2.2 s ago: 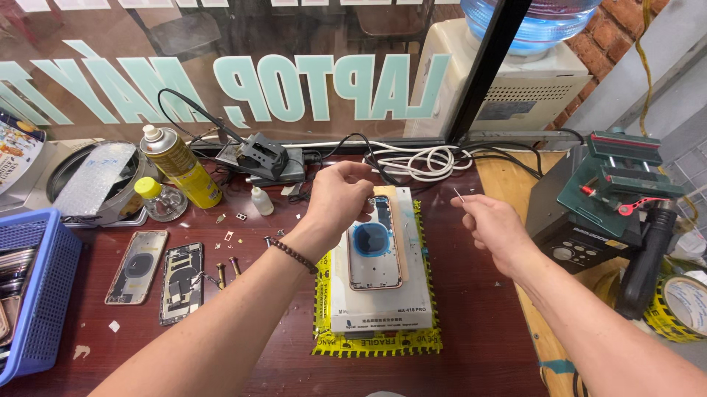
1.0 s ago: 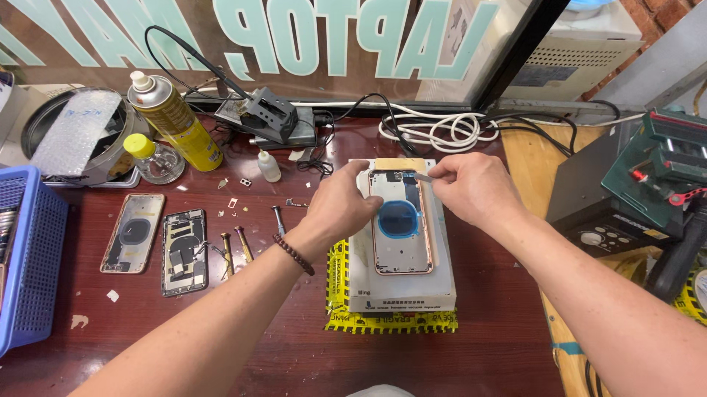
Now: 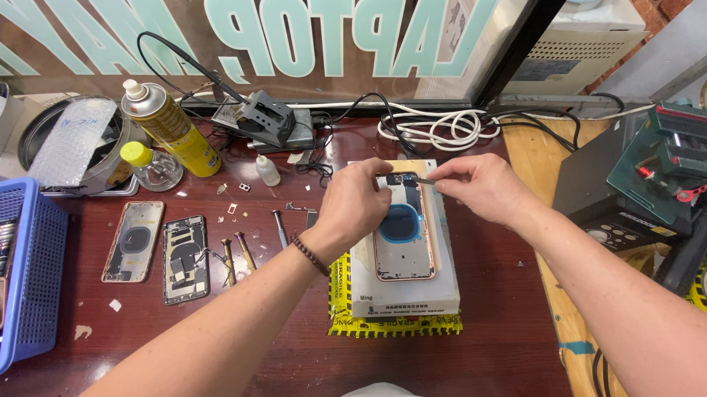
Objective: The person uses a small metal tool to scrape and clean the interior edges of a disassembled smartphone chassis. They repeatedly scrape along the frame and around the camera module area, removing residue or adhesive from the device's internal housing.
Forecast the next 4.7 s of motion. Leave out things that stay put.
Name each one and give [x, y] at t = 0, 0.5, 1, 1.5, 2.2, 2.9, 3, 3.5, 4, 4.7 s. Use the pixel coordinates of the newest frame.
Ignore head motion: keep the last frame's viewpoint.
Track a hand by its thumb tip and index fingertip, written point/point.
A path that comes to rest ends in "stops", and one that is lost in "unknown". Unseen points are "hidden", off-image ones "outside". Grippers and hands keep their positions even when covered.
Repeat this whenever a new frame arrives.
long flat metal scraper: [425, 181] [437, 179] [434, 213] [426, 223] [429, 218] [431, 212] [429, 211] [429, 211] [428, 211] [417, 230]
left hand: [382, 192]/[386, 169] [371, 196]/[370, 178] [373, 213]/[359, 193] [374, 216]/[365, 192] [393, 214]/[379, 177] [392, 216]/[378, 180] stops
right hand: [438, 187]/[430, 179] [448, 187]/[439, 175] [445, 216]/[433, 199] [433, 230]/[428, 207] [433, 223]/[420, 205] [431, 216]/[420, 203] [431, 215]/[420, 202] [432, 213]/[419, 200] [439, 218]/[426, 201] [432, 233]/[417, 215]

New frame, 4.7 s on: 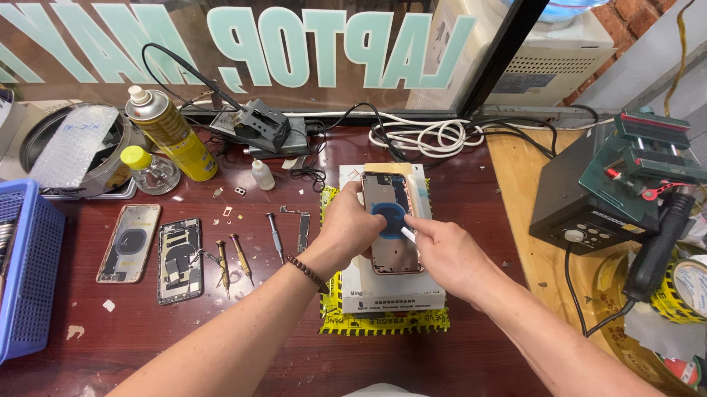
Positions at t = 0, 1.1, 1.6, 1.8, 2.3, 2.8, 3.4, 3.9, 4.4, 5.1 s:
long flat metal scraper: [408, 234] [417, 214] [418, 211] [417, 212] [416, 216] [417, 210] [412, 207] [414, 207] [447, 202] [447, 208]
left hand: [381, 221]/[368, 189] [384, 220]/[369, 188] [385, 221]/[370, 186] [385, 221]/[370, 186] [384, 221]/[368, 187] [383, 221]/[368, 185] [392, 195]/[398, 160] [390, 204]/[413, 156] [396, 208]/[421, 155] [390, 208]/[419, 155]
right hand: [422, 236]/[408, 220] [427, 219]/[413, 209] [427, 218]/[414, 211] [426, 219]/[412, 212] [426, 221]/[412, 214] [426, 214]/[412, 209] [423, 214]/[411, 208] [424, 217]/[424, 210] [456, 199]/[436, 191] [444, 206]/[433, 204]

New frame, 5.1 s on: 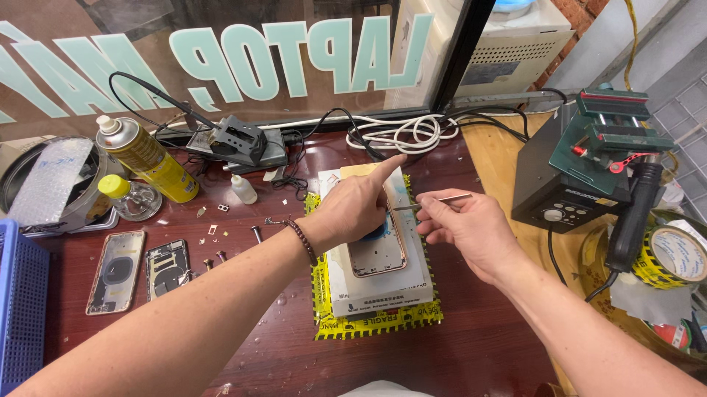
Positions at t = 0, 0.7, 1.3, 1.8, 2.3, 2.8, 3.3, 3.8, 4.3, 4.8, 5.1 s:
long flat metal scraper: [432, 202] [423, 199] [423, 200] [423, 206] [424, 203] [426, 201] [433, 199] [421, 201] [413, 199] [404, 192] [395, 187]
left hand: [376, 209]/[399, 153] [373, 209]/[393, 150] [370, 209]/[392, 150] [369, 206]/[390, 149] [373, 209]/[393, 150] [375, 208]/[394, 150] [380, 209]/[402, 153] [377, 206]/[389, 153] [373, 201]/[381, 156] [372, 200]/[378, 161] [375, 200]/[379, 162]
right hand: [429, 201]/[418, 200] [422, 196]/[411, 199] [420, 198]/[410, 201] [419, 203]/[409, 202] [422, 199]/[412, 202] [426, 196]/[415, 201] [433, 193]/[422, 198] [416, 196]/[407, 199] [407, 195]/[400, 200] [399, 190]/[396, 195] [389, 185]/[388, 191]

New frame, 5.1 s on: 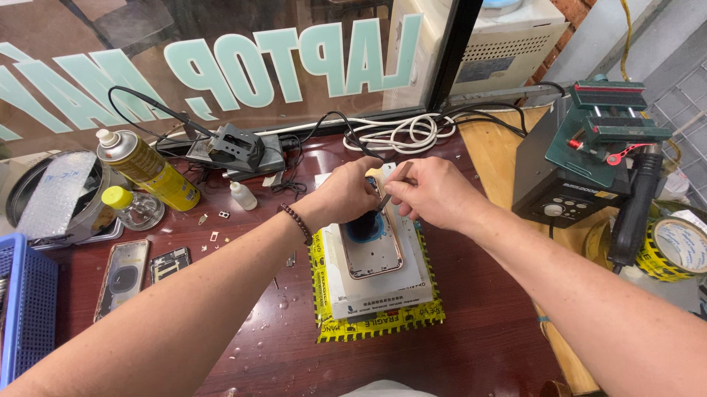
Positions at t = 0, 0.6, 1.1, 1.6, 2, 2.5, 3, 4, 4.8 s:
long flat metal scraper: [394, 187] [391, 185] [392, 185] [389, 184] [388, 184] [392, 185] [392, 185] [453, 237] [437, 259]
right hand: [388, 186]/[387, 192] [384, 187]/[387, 189] [386, 185]/[386, 189] [383, 184]/[384, 189] [382, 185]/[382, 188] [386, 184]/[386, 189] [386, 184]/[385, 190] [446, 229]/[452, 232] [396, 220]/[402, 212]

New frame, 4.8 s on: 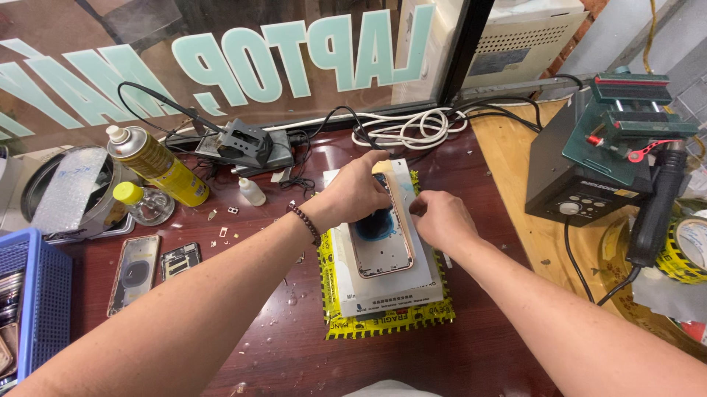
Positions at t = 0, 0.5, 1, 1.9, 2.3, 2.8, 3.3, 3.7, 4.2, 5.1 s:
small metal blade tool: hidden [420, 193] [404, 222] stops
left hand: [385, 203]/[384, 155] [386, 204]/[391, 151] [385, 200]/[387, 150] [392, 201]/[384, 142] [390, 203]/[399, 144] [379, 200]/[388, 147] [384, 210]/[401, 148] [382, 205]/[394, 147] [383, 199]/[393, 153] [384, 200]/[388, 168]
right hand: [405, 217]/[412, 209] [429, 203]/[427, 199] [412, 232]/[408, 219] stops

